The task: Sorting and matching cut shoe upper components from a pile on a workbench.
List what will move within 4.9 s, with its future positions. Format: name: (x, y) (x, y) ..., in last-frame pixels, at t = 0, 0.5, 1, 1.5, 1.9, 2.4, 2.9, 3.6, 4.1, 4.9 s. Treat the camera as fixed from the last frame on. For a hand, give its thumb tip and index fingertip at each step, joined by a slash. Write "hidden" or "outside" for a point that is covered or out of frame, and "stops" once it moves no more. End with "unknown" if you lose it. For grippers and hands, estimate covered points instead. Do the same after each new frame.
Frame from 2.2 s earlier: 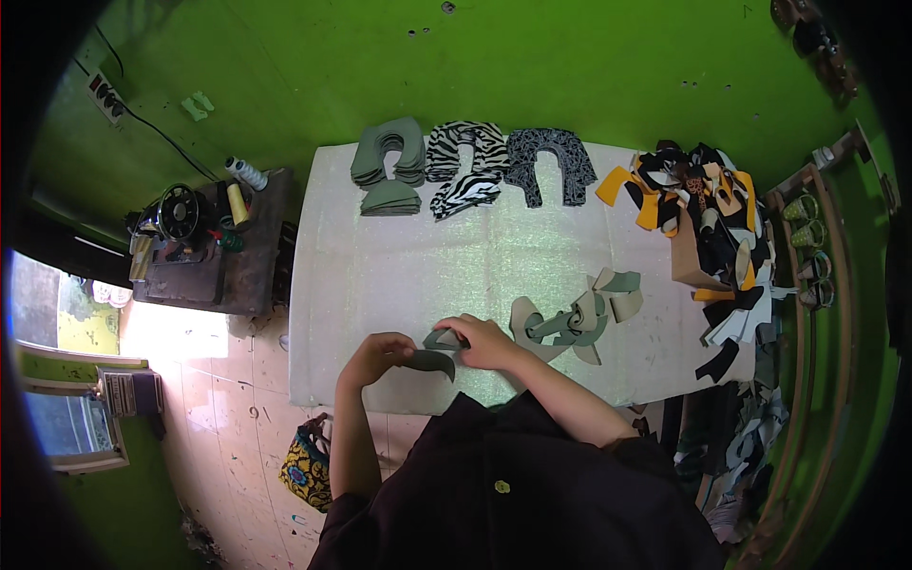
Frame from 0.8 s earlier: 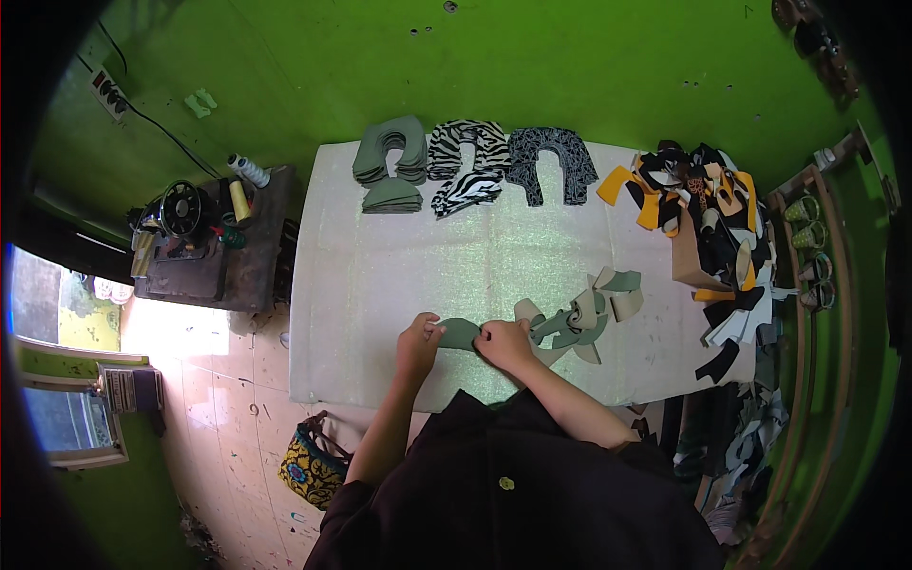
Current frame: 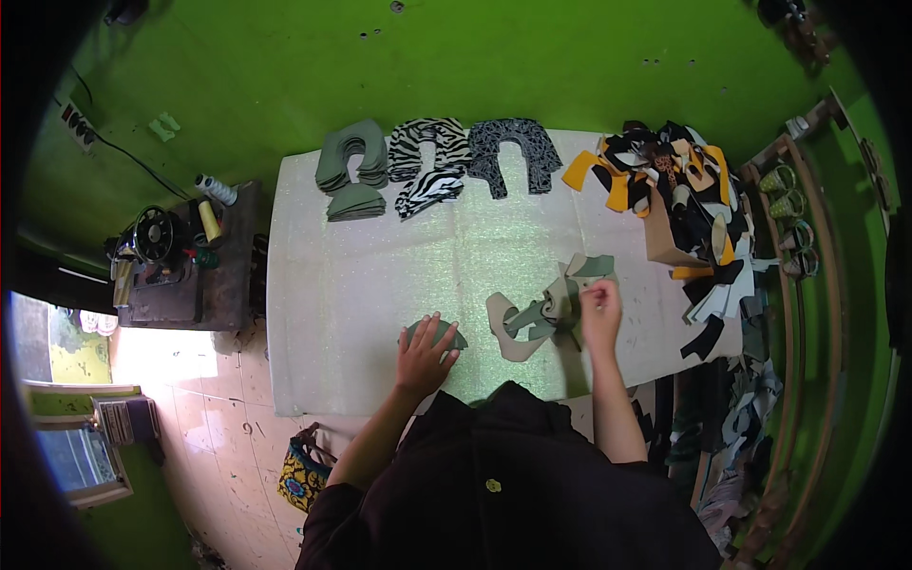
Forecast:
green crescent piece: hidden (583, 317) (548, 304) (413, 348) (405, 350) (409, 342) (428, 337) stops
green crescent piece: hidden hidden hidden hidden hidden hidden hidden hidden (577, 304) (467, 337)
left hand: (453, 350)/(454, 325) (421, 324)/(427, 302) (430, 340)/(421, 326) (451, 349)/(403, 323) (431, 358)/(393, 320) (412, 342)/(406, 339) (438, 351)/(434, 321) (471, 340)/(471, 308) (496, 353)/(507, 328) (471, 342)/(476, 339)
right hand: (586, 290)/(590, 291) (574, 316)/(584, 312) (560, 289)/(560, 281) (430, 341)/(431, 331) (428, 347)/(422, 334) (441, 336)/(441, 319) (450, 362)/(442, 332) (614, 304)/(619, 296) (561, 311)/(584, 289) (487, 352)/(482, 342)

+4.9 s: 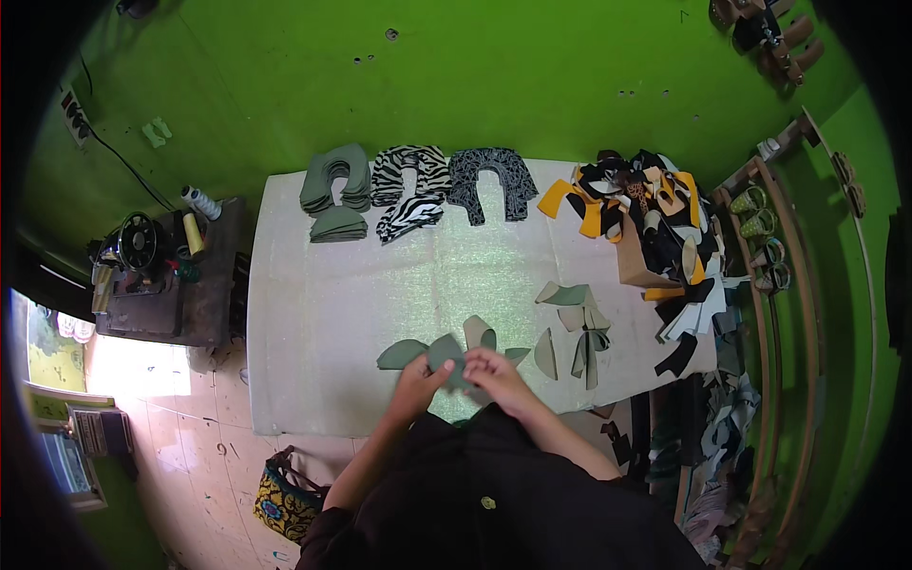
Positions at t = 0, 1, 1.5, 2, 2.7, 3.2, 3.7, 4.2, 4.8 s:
stack of green crescent pieces: (402, 355) (402, 355) (402, 355) (402, 355) (402, 355) (406, 358) (405, 362) (408, 360) (356, 264)
green crescent piece: (446, 358) (417, 358) (417, 355) (420, 359) hidden hidden hidden hidden hidden
green crescent piece with beige back: (546, 353) (544, 346) (544, 345) (499, 327) (411, 351) (408, 352) hidden hidden hidden
left hand: (450, 362)/(454, 360) (409, 369)/(411, 355) (410, 362)/(407, 347) (424, 340)/(416, 331) (406, 350)/(404, 348) (409, 365)/(405, 341) (414, 372)/(409, 345) (413, 368)/(408, 348) (354, 276)/(341, 247)
right hand: (466, 372)/(460, 362) (545, 355)/(554, 352) (545, 353)/(554, 349) (502, 337)/(497, 329) (427, 350)/(433, 345) (424, 365)/(428, 342) (425, 366)/(417, 346) (430, 365)/(417, 345) (382, 276)/(391, 271)

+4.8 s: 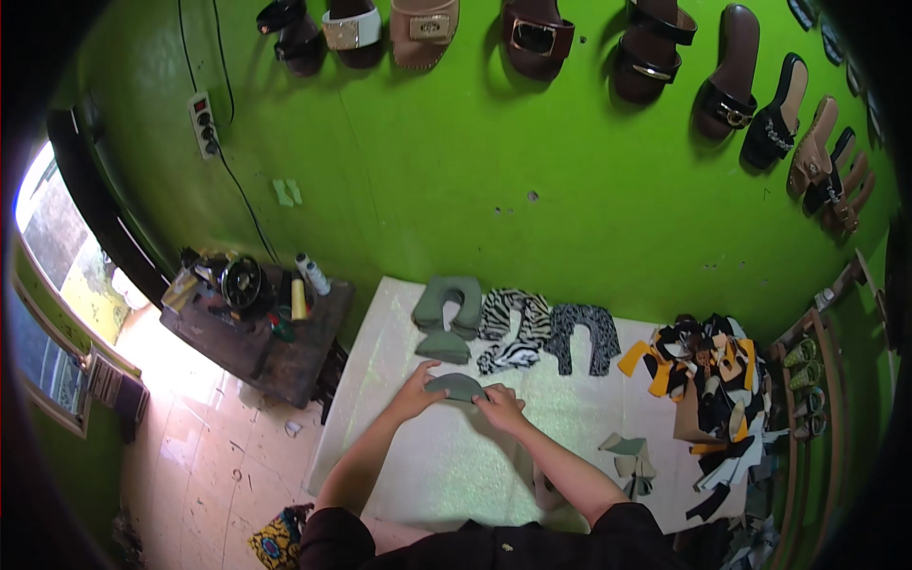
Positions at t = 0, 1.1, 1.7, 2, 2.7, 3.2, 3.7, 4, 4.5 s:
stack of green crescent pieces: (456, 388) (447, 344) stops
green U-shaped piece with beige back: (544, 492) (544, 492) (562, 487) (569, 494) (627, 501) (649, 525) (622, 497) (623, 486) (639, 483)
left hand: (447, 394)/(441, 365) (431, 350)/(425, 332) (528, 468)/(517, 452) (538, 475)/(519, 450) (562, 479)/(551, 462) (559, 502)/(570, 478) (541, 474)/(537, 464) (533, 490)/(537, 475) (533, 503)/(537, 474)
right hand: (471, 399)/(478, 395) (465, 361)/(478, 342) (567, 487)/(578, 475) (541, 507)/(558, 483) (543, 499)/(563, 481) (573, 509)/(573, 507) (569, 494)/(569, 484) (566, 491)/(565, 483) (547, 502)/(554, 477)

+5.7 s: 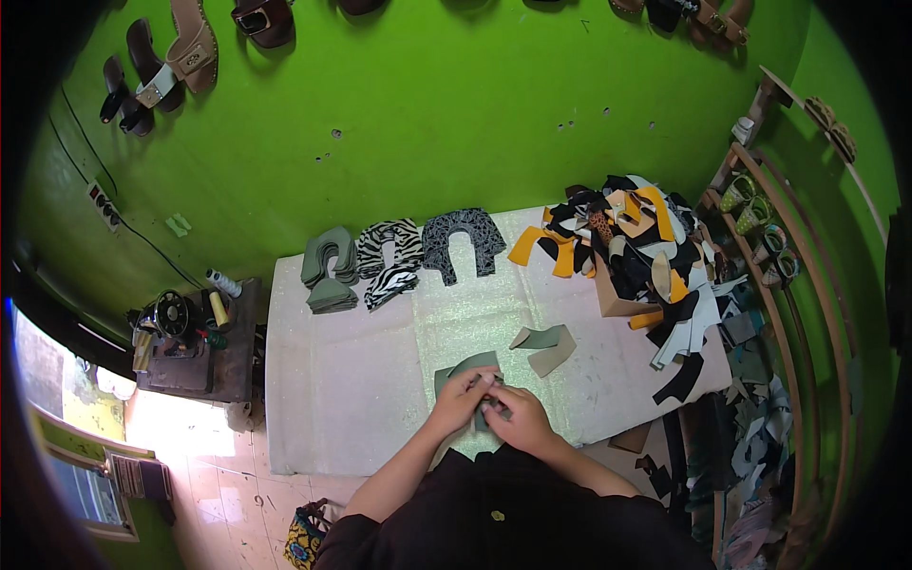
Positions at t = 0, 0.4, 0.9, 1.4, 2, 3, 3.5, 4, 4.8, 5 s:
green U-shaped piece with beige back: (486, 402) (489, 392) (494, 381) (497, 372) (467, 368) stops
green U-shaped piece with beige back: (490, 410) (490, 409) (544, 372) (566, 363) (566, 363) (566, 363) (566, 363) (563, 366) (493, 371) (496, 367)
left hand: (491, 377)/(498, 372) (484, 377)/(487, 370) (489, 367)/(491, 364) (494, 368)/(495, 360) (448, 372)/(441, 369) (468, 428)/(454, 390) (464, 421)/(451, 387) (469, 436)/(451, 387) (485, 386)/(493, 365) (486, 377)/(490, 362)
right hand: (487, 411)/(487, 395) (489, 401)/(492, 379) (545, 402)/(547, 375) (512, 388)/(518, 368) (493, 382)/(498, 392) (496, 396)/(492, 384) (482, 398)/(491, 359) (559, 398)/(569, 376) (500, 383)/(502, 350) (504, 368)/(500, 353)

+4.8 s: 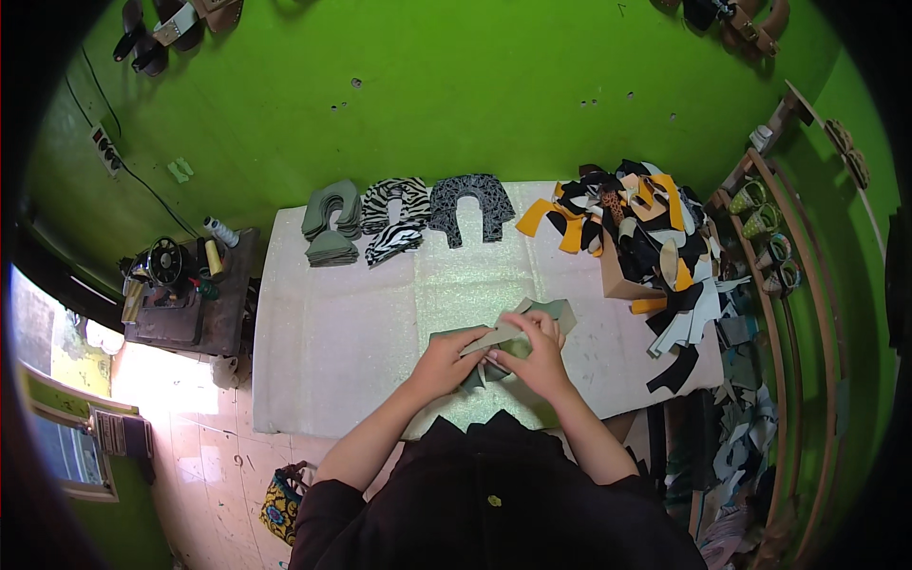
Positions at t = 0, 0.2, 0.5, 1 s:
green U-shaped piece with beige back: (494, 338) (497, 334) (482, 338) (467, 352)
left hand: (485, 351)/(494, 331) (487, 343)/(492, 328) (462, 347)/(460, 352) (439, 357)/(427, 349)
right hand: (500, 350)/(505, 316) (504, 337)/(501, 321) (513, 334)/(509, 332) (494, 359)/(497, 347)

